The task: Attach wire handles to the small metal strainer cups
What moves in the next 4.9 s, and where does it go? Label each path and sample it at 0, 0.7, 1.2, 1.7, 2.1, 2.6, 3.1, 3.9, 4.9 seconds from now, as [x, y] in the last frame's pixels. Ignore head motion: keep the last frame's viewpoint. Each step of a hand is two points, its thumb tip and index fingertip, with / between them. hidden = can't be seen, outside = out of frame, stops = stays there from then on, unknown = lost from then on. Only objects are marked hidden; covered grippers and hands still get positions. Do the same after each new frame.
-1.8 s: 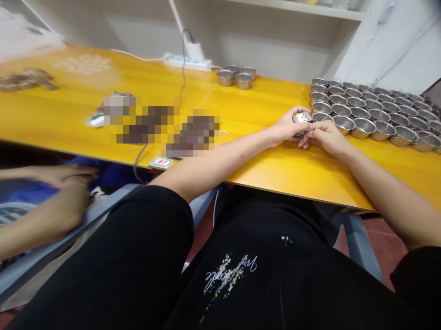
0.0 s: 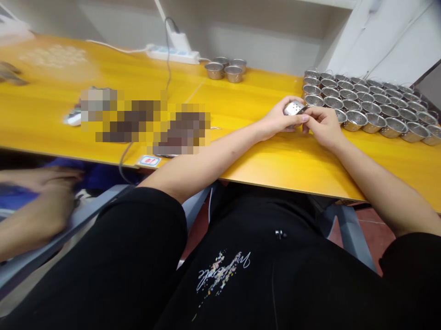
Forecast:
small perforated metal strainer cup with wire handle: [294, 113] [296, 124] [295, 127] [294, 127] [295, 128] [289, 133] [296, 134] [295, 132] [283, 124]
left hand: [310, 117]/[302, 104] [305, 123]/[302, 112] [300, 110]/[297, 113] [297, 111]/[295, 114] [298, 113]/[295, 115] [303, 104]/[291, 115] [304, 105]/[292, 117] [294, 146]/[304, 115] [284, 139]/[289, 106]
right hand: [294, 118]/[300, 126] [300, 119]/[297, 115] [301, 115]/[299, 115] [297, 119]/[296, 117] [294, 119]/[297, 118] [290, 129]/[291, 122] [290, 124]/[294, 124] [288, 124]/[294, 124] [281, 138]/[287, 112]

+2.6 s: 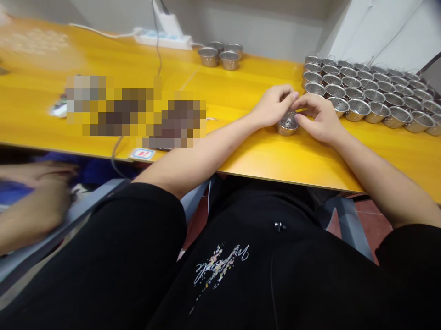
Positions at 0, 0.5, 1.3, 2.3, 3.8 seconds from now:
small perforated metal strainer cup with wire handle: [288, 124] [296, 125] [295, 122] [282, 114] [269, 104]
left hand: [303, 92]/[291, 105] [305, 94]/[291, 107] [294, 138]/[305, 105] [283, 130]/[289, 95] [272, 86]/[272, 87]
right hand: [289, 119]/[291, 112] [289, 114]/[294, 114] [288, 115]/[293, 114] [280, 129]/[287, 102] [289, 112]/[297, 109]

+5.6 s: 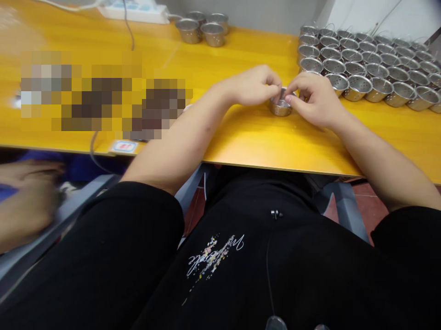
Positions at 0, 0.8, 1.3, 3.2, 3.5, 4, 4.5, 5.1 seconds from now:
small perforated metal strainer cup with wire handle: [281, 104] [290, 95] [290, 95] [291, 98] [290, 97] [289, 94] stops
right hand: [276, 105]/[293, 103] [281, 100]/[309, 102] [294, 70]/[318, 94] unknown

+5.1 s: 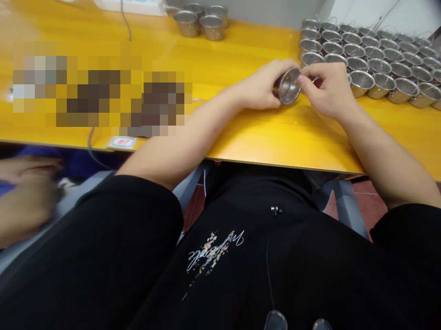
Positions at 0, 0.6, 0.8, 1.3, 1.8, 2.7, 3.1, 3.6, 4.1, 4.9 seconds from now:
left hand: [283, 104]/[307, 77] [287, 103]/[305, 80] [285, 104]/[303, 80] [286, 103]/[306, 80] [288, 104]/[306, 79] [297, 115]/[315, 85] [298, 106]/[312, 86] [292, 107]/[305, 85] [292, 106]/[302, 87] [293, 109]/[314, 89]
right hand: [289, 78]/[300, 93] [290, 82]/[299, 96] [290, 81]/[300, 95] [288, 83]/[301, 95] [283, 85]/[296, 99] [280, 87]/[293, 101] [293, 91]/[293, 102] [295, 96]/[294, 102] [291, 100]/[305, 103] [290, 99]/[302, 101]

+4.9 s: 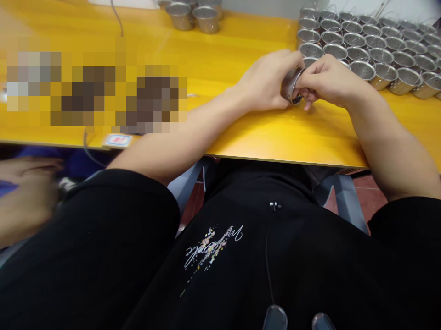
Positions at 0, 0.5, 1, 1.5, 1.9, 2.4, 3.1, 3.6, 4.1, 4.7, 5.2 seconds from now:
small perforated metal strainer cup with wire handle: [291, 85] [290, 81] [290, 87] [288, 94] [287, 95] [286, 94] [287, 86] [289, 85] [290, 85] stops
left hand: [291, 102]/[312, 81] [294, 100]/[301, 73] [290, 107]/[299, 76] [289, 108]/[296, 79] [294, 104]/[287, 103] [287, 110]/[289, 103] [294, 109]/[306, 73] [291, 105]/[309, 56] [288, 106]/[312, 72] [295, 110]/[308, 76] [291, 106]/[304, 74]
right hand: [287, 92]/[299, 94] [290, 86]/[297, 93] [289, 85]/[289, 87] [287, 86]/[288, 89] [285, 97]/[283, 99] [287, 93]/[285, 95] [285, 101]/[287, 97] [288, 95]/[295, 97] [282, 87]/[298, 95] [293, 91]/[300, 94] [296, 84]/[303, 94]

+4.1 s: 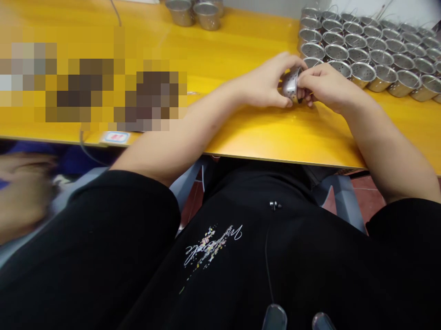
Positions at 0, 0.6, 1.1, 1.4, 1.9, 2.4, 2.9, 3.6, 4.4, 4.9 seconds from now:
left hand: [289, 107]/[313, 73] [296, 110]/[310, 76] [292, 106]/[305, 74] [289, 106]/[308, 73] [290, 108]/[305, 74] [292, 107]/[306, 75] [290, 109]/[305, 78] [289, 110]/[305, 76] [288, 111]/[301, 78] [290, 111]/[300, 79]
right hand: [284, 87]/[299, 95] [294, 92]/[301, 95] [297, 84]/[304, 95] [296, 87]/[304, 96] [298, 86]/[305, 96] [299, 83]/[305, 98] [293, 87]/[307, 96] stops

